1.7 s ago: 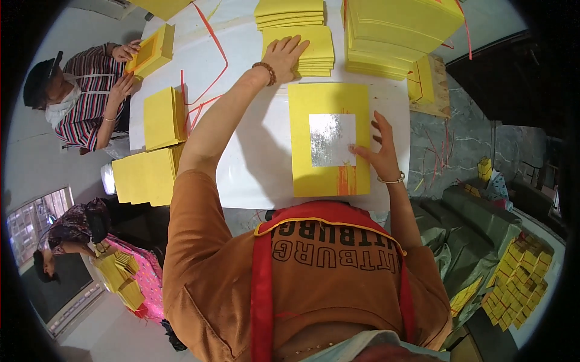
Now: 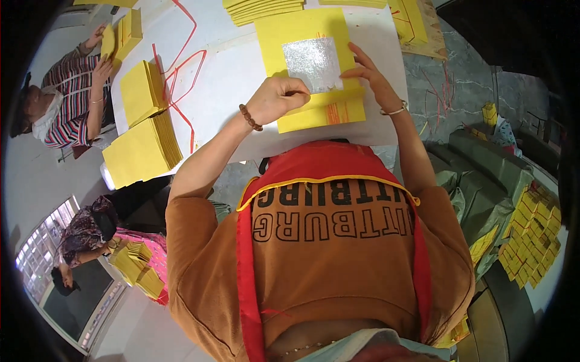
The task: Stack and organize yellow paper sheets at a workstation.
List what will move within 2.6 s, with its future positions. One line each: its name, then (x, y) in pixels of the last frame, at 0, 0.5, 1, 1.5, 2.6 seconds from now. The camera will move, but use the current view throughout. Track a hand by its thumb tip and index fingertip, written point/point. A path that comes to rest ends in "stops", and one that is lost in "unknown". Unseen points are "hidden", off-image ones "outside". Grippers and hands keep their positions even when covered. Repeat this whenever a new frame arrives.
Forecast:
yellow paper sheet with silver foil square: (310, 67) (310, 67) (307, 41) stops
left hand: (306, 100)/(305, 103) (281, 99)/(283, 74) (269, 35)/(261, 46) (268, 29)/(256, 27) (321, 66)/(325, 36)
right hand: (354, 79)/(344, 73) (345, 81)/(341, 68) (338, 40)/(341, 37) (338, 39)/(351, 28) (343, 55)/(348, 42)

